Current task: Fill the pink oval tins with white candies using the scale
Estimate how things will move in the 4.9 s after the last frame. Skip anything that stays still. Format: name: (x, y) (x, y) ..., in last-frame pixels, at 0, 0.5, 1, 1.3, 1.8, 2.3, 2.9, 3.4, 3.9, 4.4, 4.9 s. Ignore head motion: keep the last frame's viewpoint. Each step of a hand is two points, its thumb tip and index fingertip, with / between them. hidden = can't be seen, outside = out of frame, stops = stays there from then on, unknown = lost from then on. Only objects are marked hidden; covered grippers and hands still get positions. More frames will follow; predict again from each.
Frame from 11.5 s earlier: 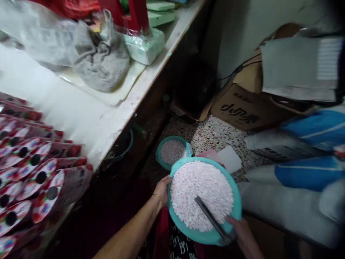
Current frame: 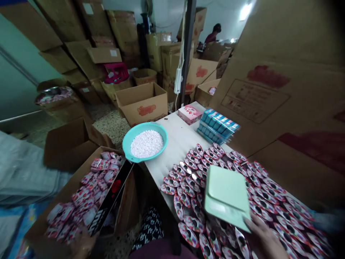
mint green digital scale: (227, 196) (178, 143) (176, 144) stops
teal basin partly filled with white candies: (145, 142) (143, 142) (142, 129) (142, 129) (142, 128) stops
handful of white candies: hidden hidden hidden hidden hidden hidden hidden (142, 127) (140, 129) (143, 131) (144, 134)
pink oval tin: hidden hidden hidden hidden hidden (163, 177) (165, 181) (167, 154) (174, 134) stops
right hand: (234, 209)/(233, 198) (178, 146)/(181, 146) (173, 152)/(176, 149) (170, 153)/(172, 149) (170, 152)/(170, 153) (172, 174)/(173, 173) (164, 187)/(162, 182) (171, 159)/(171, 156) (175, 137)/(174, 134) (158, 158)/(157, 156) (145, 136)/(145, 134)

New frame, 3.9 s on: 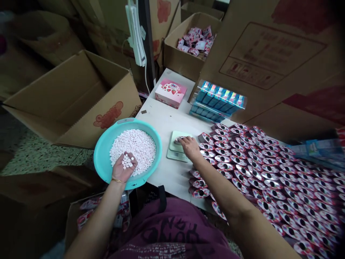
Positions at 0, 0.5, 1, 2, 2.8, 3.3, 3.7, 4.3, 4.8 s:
handful of white candies: (127, 161) (133, 161) (140, 167) (163, 149) (146, 180) (151, 180) (154, 163) (134, 169) (150, 165)
pink oval tin: (180, 141) (183, 140) (183, 140) (183, 140) (183, 140) (183, 140) (180, 140) (180, 116) (183, 115)
left hand: (124, 156)/(125, 154) (131, 156)/(132, 155) (138, 160)/(139, 156) (162, 144)/(165, 141) (150, 172)/(152, 166) (153, 173)/(154, 170) (155, 158)/(158, 155) (134, 163)/(135, 158) (150, 159)/(153, 155)
right hand: (182, 144)/(178, 139) (182, 187)/(177, 184) (155, 182)/(150, 175) (183, 142)/(179, 141) (154, 179)/(153, 177) (160, 179)/(156, 175) (181, 144)/(178, 144) (181, 115)/(181, 110) (204, 134)/(206, 129)

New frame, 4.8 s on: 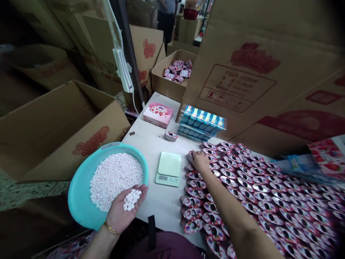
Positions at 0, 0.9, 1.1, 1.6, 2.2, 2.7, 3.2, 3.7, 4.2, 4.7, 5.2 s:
handful of white candies: (132, 199) (127, 224) (130, 223) (138, 215) (127, 196) (136, 202) (118, 219) (130, 217) (134, 217) (147, 191) (139, 198)
pink oval tin: (192, 157) (169, 166) (169, 166) (169, 166) (167, 143) stops
pink oval tin: hidden (193, 172) (193, 172) (193, 172) (192, 169) (192, 168) (174, 162) (167, 166) stops
left hand: (132, 192)/(135, 187) (132, 211)/(129, 211) (134, 210)/(133, 209) (142, 203)/(141, 202) (129, 188)/(131, 184) (138, 192)/(139, 191) (120, 209)/(123, 205) (133, 205)/(135, 199) (140, 205)/(142, 198) (148, 184)/(152, 179) (140, 190)/(144, 184)
right hand: (191, 156)/(193, 151) (135, 219)/(134, 219) (139, 217)/(137, 217) (142, 217)/(138, 215) (169, 146)/(168, 140) (195, 168)/(192, 164) (181, 160)/(179, 160) (137, 217)/(133, 209) (142, 216)/(140, 215) (168, 170)/(164, 168) (173, 165)/(169, 164)

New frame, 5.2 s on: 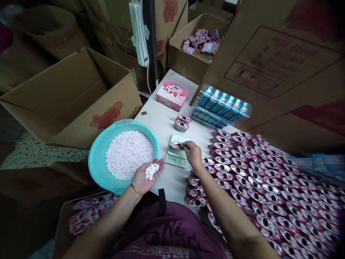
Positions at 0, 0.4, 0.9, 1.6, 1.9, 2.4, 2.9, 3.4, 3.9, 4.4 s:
handful of white candies: (151, 171) (129, 173) (129, 178) (132, 179) (127, 180) (133, 179) (130, 181) (130, 189) (140, 182) (129, 180)
pink oval tin: (177, 146) (179, 146) (178, 146) (173, 152) (178, 131) stops
pink oval tin: (206, 162) (206, 162) (206, 162) (206, 162) (205, 161) (203, 159) (176, 168) (176, 168) (172, 165) (177, 136)
left hand: (153, 164)/(156, 160) (131, 167)/(132, 162) (132, 171)/(132, 168) (134, 172)/(136, 169) (129, 173)/(130, 170) (135, 172)/(137, 169) (131, 173)/(135, 168) (134, 180)/(137, 177) (140, 175)/(142, 172) (128, 173)/(130, 169)
right hand: (185, 146)/(181, 145) (194, 152)/(195, 144) (180, 137)/(178, 138) (175, 156)/(174, 148) (185, 135)/(182, 130) (207, 157)/(208, 158) (155, 179)/(153, 173) (135, 194)/(134, 192) (162, 180)/(160, 167) (184, 141)/(181, 135)

